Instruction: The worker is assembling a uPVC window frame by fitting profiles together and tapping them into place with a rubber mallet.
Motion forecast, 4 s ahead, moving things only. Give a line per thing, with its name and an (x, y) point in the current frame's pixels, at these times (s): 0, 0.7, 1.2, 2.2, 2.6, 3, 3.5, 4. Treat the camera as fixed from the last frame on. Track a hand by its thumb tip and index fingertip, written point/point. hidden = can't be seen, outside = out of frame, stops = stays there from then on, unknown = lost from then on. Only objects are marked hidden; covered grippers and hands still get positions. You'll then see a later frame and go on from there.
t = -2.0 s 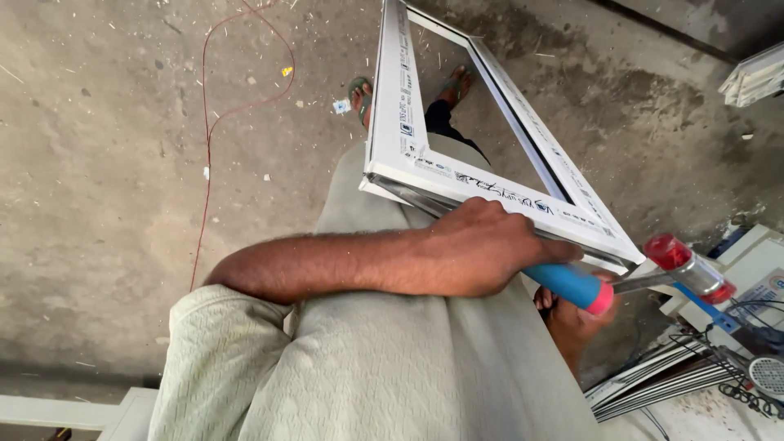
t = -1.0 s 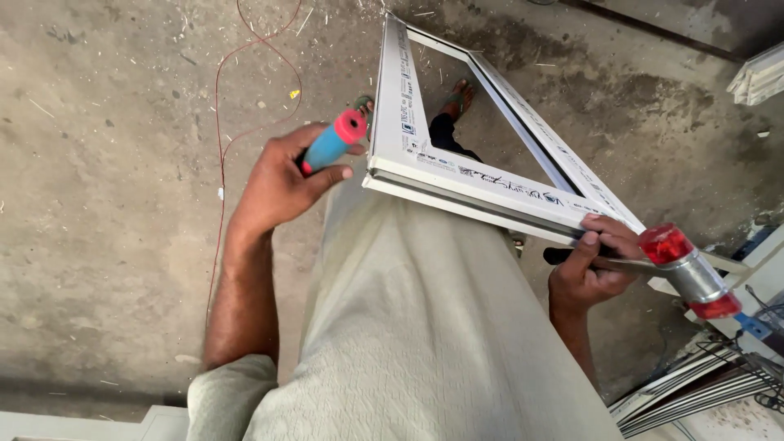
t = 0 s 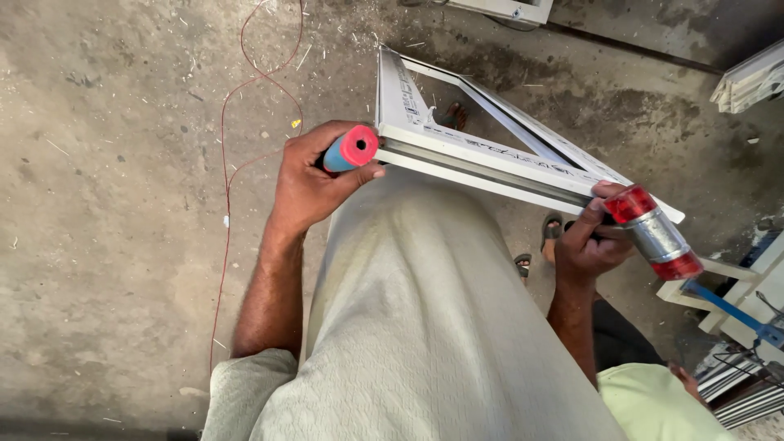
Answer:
white uPVC window frame: (490, 141) (489, 140) (457, 164) (449, 154) (449, 154) (438, 160) (502, 145) (526, 131)
chisel with blue and pink handle: (344, 152) (336, 177) (528, 292) (519, 258) (492, 240) (452, 238) (343, 126) (319, 99)
mallet with red-tipped metal head: (653, 235) (609, 238) (654, 310) (664, 344) (616, 270) (640, 266) (636, 202) (606, 145)
left hand: (384, 169)/(371, 136) (358, 183)/(341, 156) (524, 286)/(582, 290) (508, 284)/(534, 245) (490, 277)/(510, 241) (455, 255)/(464, 207) (384, 142)/(378, 114) (379, 110)/(365, 84)
right hand: (597, 198)/(598, 197) (581, 204)/(587, 197) (584, 279)/(569, 262) (609, 329)/(617, 317) (548, 302)/(566, 306) (560, 252)/(578, 241) (604, 179)/(624, 164) (600, 158)/(624, 144)

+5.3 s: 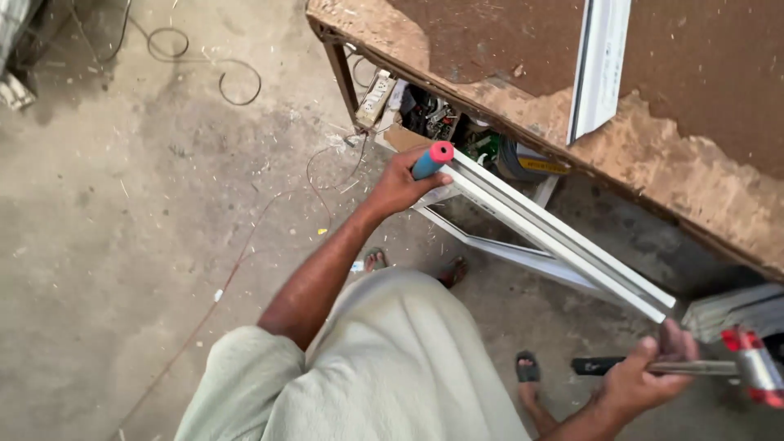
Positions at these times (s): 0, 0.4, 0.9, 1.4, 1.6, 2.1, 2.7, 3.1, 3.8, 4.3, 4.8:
white uPVC window frame: (533, 233) (533, 234) (537, 219) (523, 195) (526, 195) (603, 259) (592, 262) (613, 288) (639, 276) (599, 266) (575, 239)
chisel with blue and pink handle: (426, 165) (420, 162) (415, 143) (422, 110) (428, 107) (538, 212) (556, 261) (535, 246) (523, 221) (384, 203) (355, 223)
mallet with red-tipped metal head: (753, 369) (759, 353) (746, 344) (721, 339) (596, 292) (515, 244) (544, 220) (547, 232) (570, 219) (572, 218) (570, 198)
left hand: (449, 178)/(447, 154) (443, 179)/(443, 160) (439, 159)/(433, 146) (446, 121)/(440, 115) (451, 121)/(443, 121) (554, 234)/(559, 215) (549, 270)/(566, 254) (546, 255)/(571, 250) (560, 247)/(566, 237) (400, 209)/(398, 205) (372, 227)/(367, 229)
right hand: (648, 346)/(680, 339) (644, 313)/(683, 313) (641, 304)/(669, 303) (653, 302)/(679, 304) (562, 290)/(557, 288) (491, 259)/(495, 248) (491, 244)/(512, 237) (490, 238)/(503, 239) (501, 238)/(515, 234) (506, 240)/(513, 238) (499, 237)/(521, 228)

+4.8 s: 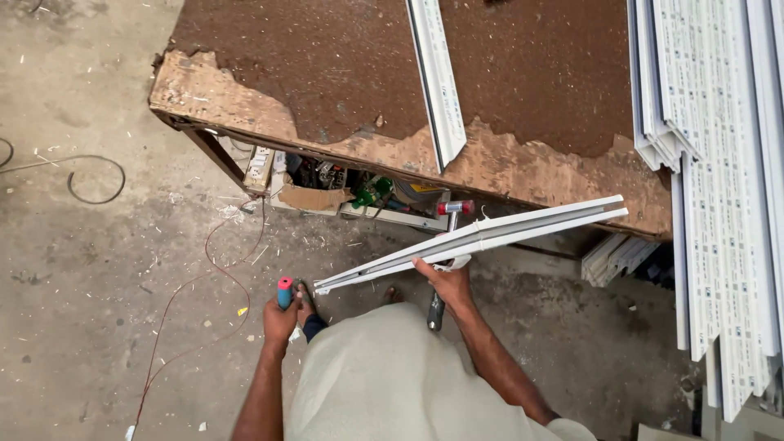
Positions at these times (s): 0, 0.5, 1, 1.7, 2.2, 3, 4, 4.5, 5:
white uPVC window frame: (472, 239) (440, 244) (415, 256) (288, 227) (276, 203) (216, 216) (324, 217) (405, 211) (424, 207)
chisel with blue and pink handle: (284, 298) (270, 295) (266, 293) (226, 232) (170, 194) (269, 215) (229, 266) (262, 220) (291, 197)
mallet with red-tipped metal head: (454, 207) (453, 188) (461, 195) (506, 280) (424, 250) (372, 246) (427, 155) (525, 174) (544, 183)
left hand: (303, 295)/(299, 299) (267, 275)/(279, 286) (250, 276)/(269, 276) (243, 212)/(245, 225) (199, 171)/(159, 170) (287, 196)/(257, 201) (252, 249)/(243, 254) (298, 214)/(290, 202) (328, 197)/(319, 184)
right hand: (414, 261)/(429, 245) (433, 270)/(446, 231) (442, 255)/(452, 231) (513, 246)/(505, 246) (425, 217)/(405, 224) (398, 264)/(386, 262) (422, 220)/(429, 208) (490, 232)/(511, 207) (500, 233)/(513, 229)

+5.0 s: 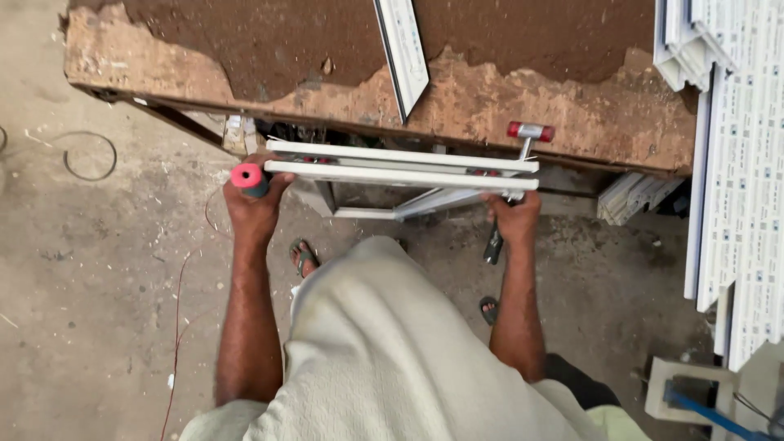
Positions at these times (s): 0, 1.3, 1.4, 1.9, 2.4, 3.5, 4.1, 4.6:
white uPVC window frame: (402, 174) (401, 152) (398, 151) (383, 159) (378, 159) (310, 150) stops
chisel with blue and pink handle: (252, 184) (278, 133) (284, 138) (295, 150) (294, 149) (339, 148) (336, 115) (344, 118)
mallet with red-tipped metal head: (530, 131) (573, 55) (518, 60) (400, 83) (377, 65) outside (461, 40) (518, 107)
left hand: (294, 178)/(282, 164) (302, 125)/(291, 121) (308, 131)/(294, 123) (318, 143)/(305, 132) (317, 143)/(302, 134) (334, 138)/(342, 128) (350, 108)/(347, 88) (350, 108)/(350, 98)
right hand: (487, 191)/(501, 185) (518, 182)/(535, 153) (494, 184)/(509, 153) (431, 191)/(438, 168) (405, 186)/(410, 151) (433, 137)/(442, 101) (421, 173)/(430, 152) (436, 206)/(438, 181)

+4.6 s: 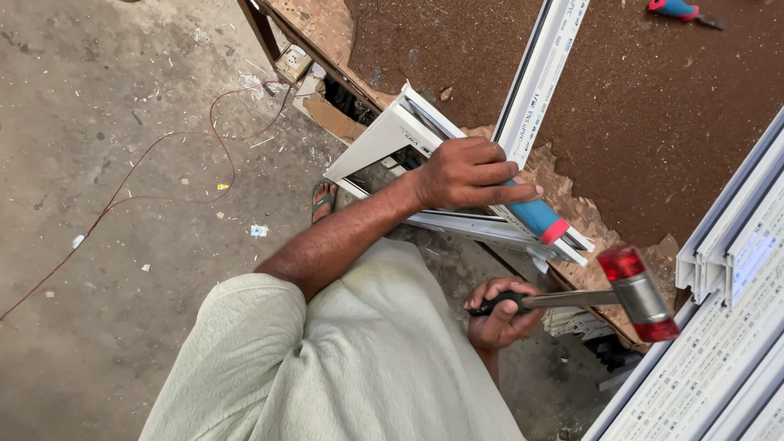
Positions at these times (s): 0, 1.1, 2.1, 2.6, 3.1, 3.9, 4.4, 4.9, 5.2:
chisel with blue and pink handle: (512, 196) (515, 215) (521, 207) (524, 193) (537, 189) (530, 198) (542, 207) (538, 192) (539, 190)
mallet with red-tipped metal head: (637, 294) (703, 352) (702, 390) (674, 325) (659, 328) (573, 365) (682, 328) (636, 304) (643, 301)
left hand: (518, 191)/(539, 193) (529, 208)/(550, 215) (532, 197)/(551, 201) (540, 186)/(558, 177) (543, 178)/(570, 173) (542, 175)/(552, 176) (553, 199)/(572, 193) (549, 183)/(568, 174) (541, 177)/(567, 172)
right hand: (511, 306)/(518, 285) (553, 325)/(556, 315) (543, 347)/(554, 337) (534, 304)/(540, 304) (531, 297)/(533, 299) (554, 346)/(542, 328) (546, 296)/(560, 294) (523, 287)/(537, 287) (521, 285)/(538, 284)

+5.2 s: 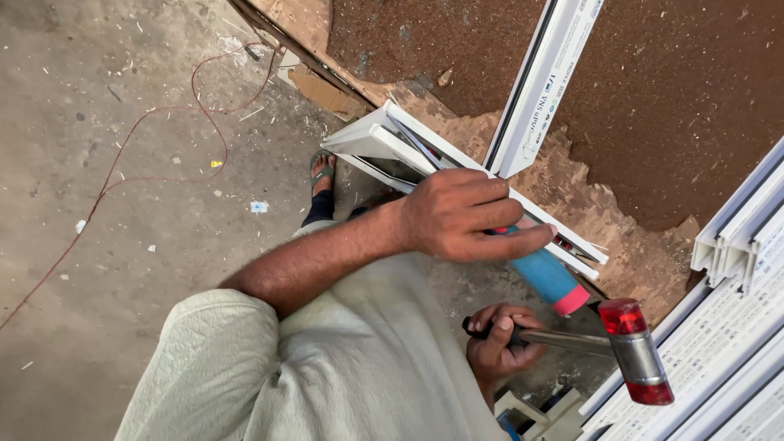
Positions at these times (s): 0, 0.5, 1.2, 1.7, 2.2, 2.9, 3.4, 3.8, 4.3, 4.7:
chisel with blue and pink handle: (517, 245) (510, 236) (518, 230) (519, 229) (520, 231) (523, 213) (516, 227) (474, 164) (523, 212) (512, 230)
mallet with red-tipped metal head: (635, 352) (653, 438) (604, 262) (633, 309) (629, 434) (634, 290) (612, 304) (538, 246) (618, 277) (632, 341)
left hand: (522, 226)/(550, 231) (520, 229)/(543, 226) (531, 223)/(550, 217) (532, 218)/(553, 220) (530, 218)/(550, 222) (531, 201)/(551, 198) (529, 212)/(542, 216) (490, 155)/(501, 142) (529, 200)/(552, 200) (524, 217)/(536, 218)
right hand: (504, 318)/(522, 317) (536, 344)/(547, 345) (491, 290)/(502, 300) (503, 299)/(513, 309) (540, 334)/(550, 348) (506, 296)/(521, 308) (492, 297)/(511, 306) (475, 303)/(487, 306) (495, 290)/(512, 298) (497, 299)/(518, 310)

